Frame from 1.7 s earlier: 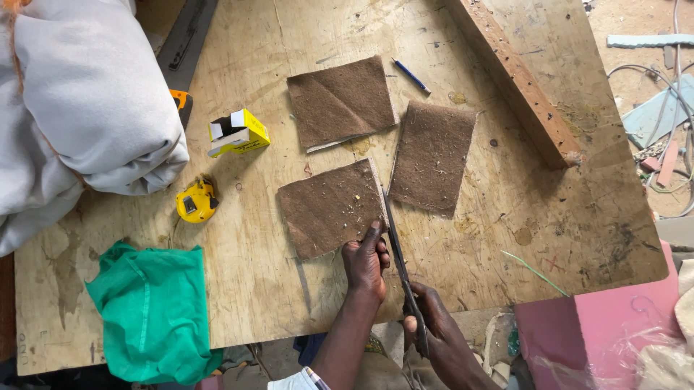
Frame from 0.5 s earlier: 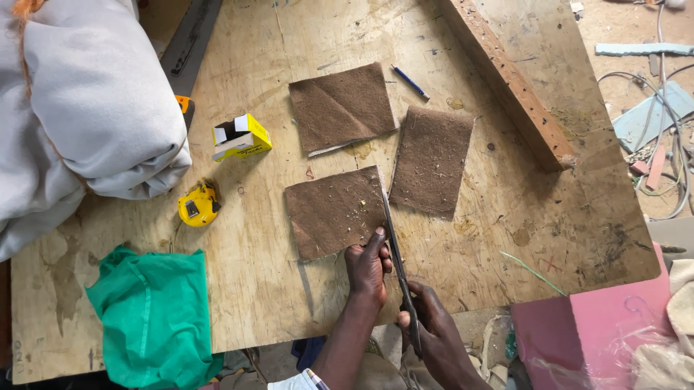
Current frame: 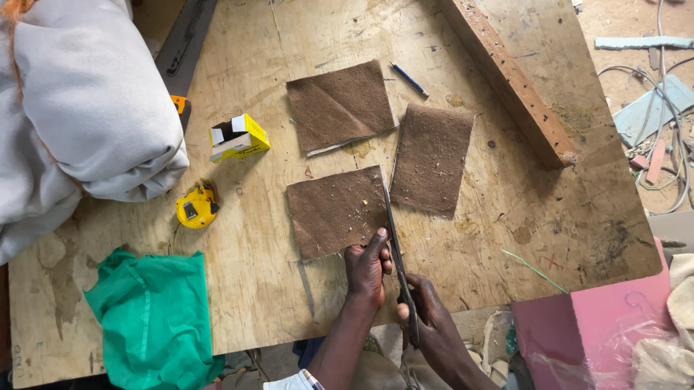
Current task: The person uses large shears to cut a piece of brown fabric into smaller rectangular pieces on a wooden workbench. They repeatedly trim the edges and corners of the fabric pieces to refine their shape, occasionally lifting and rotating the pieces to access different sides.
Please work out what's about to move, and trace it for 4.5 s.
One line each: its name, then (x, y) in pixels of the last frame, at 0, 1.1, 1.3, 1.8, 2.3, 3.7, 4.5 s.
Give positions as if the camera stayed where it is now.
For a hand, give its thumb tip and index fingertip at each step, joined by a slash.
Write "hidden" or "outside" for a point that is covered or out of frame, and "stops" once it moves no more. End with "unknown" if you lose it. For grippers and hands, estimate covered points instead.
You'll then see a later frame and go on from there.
large black shears: (400, 271) (398, 266) (398, 257) (398, 255) (396, 250) (392, 232) (394, 225)
left hand: (384, 228)/(387, 250) (386, 231)/(387, 253) (387, 231)/(390, 249) (387, 232)/(387, 253) (387, 235)/(387, 260) (383, 237)/(383, 265) (381, 236)/(382, 264)
right hand: (398, 306)/(393, 283) (394, 297)/(395, 272) (392, 292)/(395, 267) (393, 290)/(394, 266) (390, 284)/(393, 260) (385, 260)/(388, 241) (390, 256)/(388, 237)

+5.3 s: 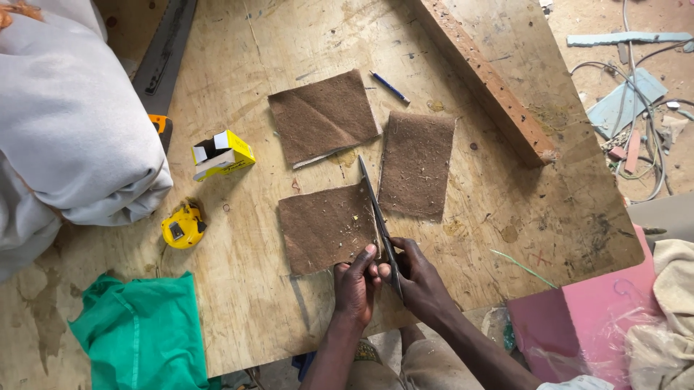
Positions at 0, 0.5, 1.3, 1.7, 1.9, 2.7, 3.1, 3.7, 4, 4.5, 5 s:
large black shears: (384, 234) (382, 230) (416, 213) (479, 170) (484, 169) (482, 175) stops
brown fabric rectangle: (327, 227) (330, 227) (330, 229) (331, 229) (331, 229) (336, 232) (332, 230) (339, 205) (340, 222) stops
left hand: (372, 246)/(373, 271) (376, 248)/(377, 271) (373, 250)/(374, 262) (357, 270)/(366, 288) (308, 240)/(297, 231) (309, 214)/(296, 198) (320, 215)/(318, 202) (295, 185)/(302, 172) (280, 158)/(274, 131) (288, 126)/(267, 103) (294, 116)/(280, 79)
right hand: (377, 265)/(380, 243) (376, 261)/(377, 240) (404, 238)/(413, 218) (463, 203)/(489, 178) (476, 212)/(496, 177) (371, 207)/(368, 191) (374, 208)/(369, 185) (363, 178)/(364, 172) (358, 170)/(359, 159) (365, 132)/(370, 126) (373, 119)/(374, 107)

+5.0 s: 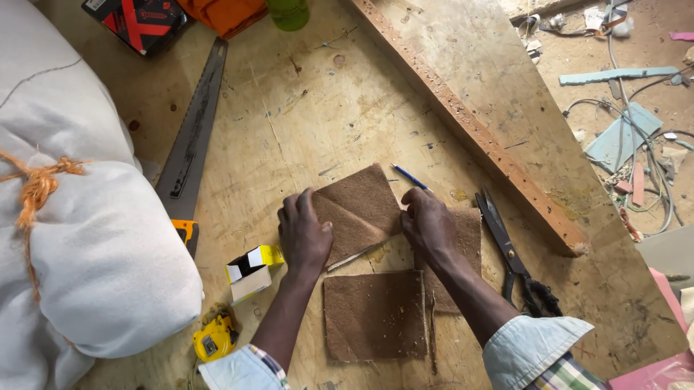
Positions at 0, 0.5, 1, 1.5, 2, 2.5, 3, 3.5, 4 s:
brown fabric rectangle: (355, 213) (352, 218) (355, 222) (357, 222) (353, 223) (361, 219) (361, 212) (364, 171) (345, 199)
left hand: (327, 225)/(312, 191) (371, 190)/(365, 165) (371, 188)/(367, 163) (372, 190)/(373, 173) (372, 187)/(375, 173) (369, 179)/(370, 184) (354, 181)/(357, 160) (331, 170)/(329, 178) (316, 261)/(308, 238)
right hand: (403, 217)/(402, 205) (394, 214)/(397, 204) (385, 192)/(385, 182) (386, 191)/(386, 175) (381, 186)/(378, 179) (382, 195)/(390, 172) (396, 199)/(399, 177) (405, 159)/(398, 159) (403, 220)/(396, 204)

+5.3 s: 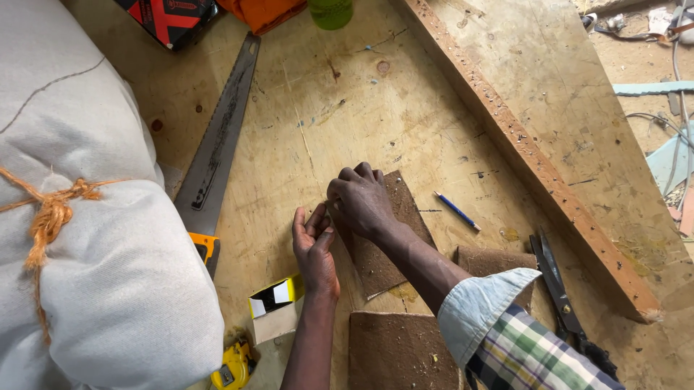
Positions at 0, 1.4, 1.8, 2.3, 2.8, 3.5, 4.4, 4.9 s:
large black shears: (568, 319) (568, 319) (568, 319) (568, 319) (568, 319) (566, 312) (577, 339) (460, 329)
brown fabric rectangle: (381, 238) (378, 236) (380, 238) (386, 237) (378, 219) (356, 207) stops
left hand: (333, 230)/(299, 206) (334, 231)/(299, 205) (333, 227)/(309, 195) (352, 219)/(337, 205) (338, 216)/(333, 207) (368, 248)/(359, 213) (397, 244)/(397, 218) (398, 241)/(395, 219)
right hand: (335, 208)/(336, 201) (323, 207)/(332, 204) (334, 209)/(328, 196) (389, 194)/(386, 181) (427, 226)/(433, 191) (545, 328)/(567, 296) outside/(584, 329) (472, 380)/(476, 324)

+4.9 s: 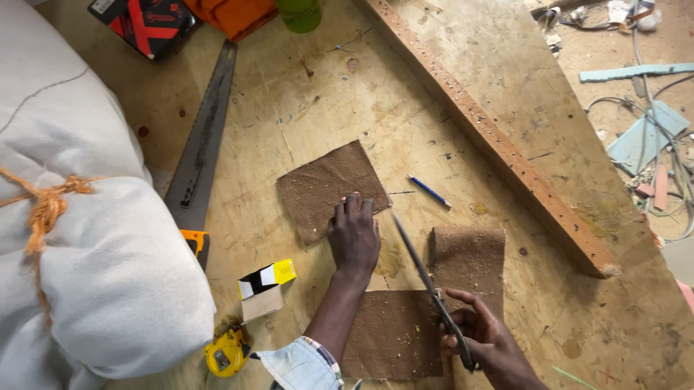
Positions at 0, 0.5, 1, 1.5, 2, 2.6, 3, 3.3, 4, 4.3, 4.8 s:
large black shears: (437, 300) (420, 272) (420, 271) (427, 283) (424, 281) (415, 269) (413, 265) (412, 265) (409, 260) (410, 257) (410, 254)
left hand: (374, 222)/(370, 201) (374, 223)/(369, 202) (374, 222)/(370, 203) (379, 208)/(386, 216) (386, 205)/(384, 217) (389, 206)/(386, 222) stops
right hand: (446, 340)/(450, 292) (417, 322)/(429, 277) (412, 310)/(425, 270) (424, 313)/(424, 277) (422, 314)/(422, 278) (414, 298)/(414, 269) (410, 291)/(410, 263) (410, 290)/(409, 263) (407, 289)/(410, 260) stops

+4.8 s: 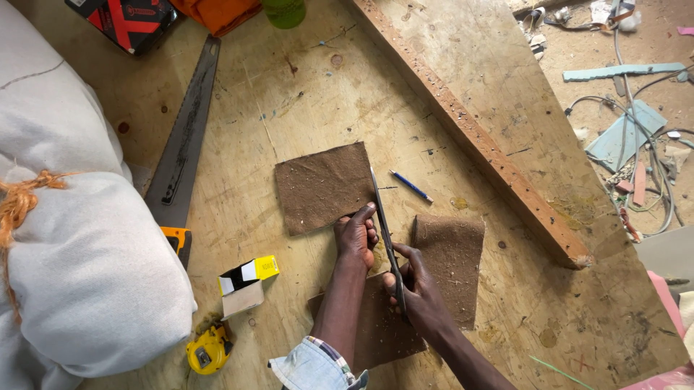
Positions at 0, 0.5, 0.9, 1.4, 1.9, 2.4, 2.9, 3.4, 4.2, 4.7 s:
large black shears: (388, 246) (389, 252) (387, 246) (387, 244) (407, 235) (468, 246) (471, 246) stops
brown fabric rectangle: (324, 188) (326, 189) (327, 189) (328, 190) (331, 190) (366, 221) (354, 241) (350, 240) (342, 235) (347, 235)
left hand: (374, 204)/(369, 218) (375, 204)/(369, 217) (377, 207)/(369, 220) (378, 209)/(370, 222) (378, 210)/(373, 218) (395, 266)/(387, 269) (342, 288)/(341, 298) (335, 243)/(306, 221) (348, 243)/(333, 212) (327, 232)/(301, 203)
right hand: (385, 277)/(390, 248) (384, 278)/(389, 249) (384, 269)/(390, 243) (383, 265)/(388, 240) (408, 258)/(410, 230) (458, 287)/(478, 248) (476, 294)/(480, 263) (405, 280)/(407, 247) (473, 290)/(481, 265) (465, 320)/(477, 280)

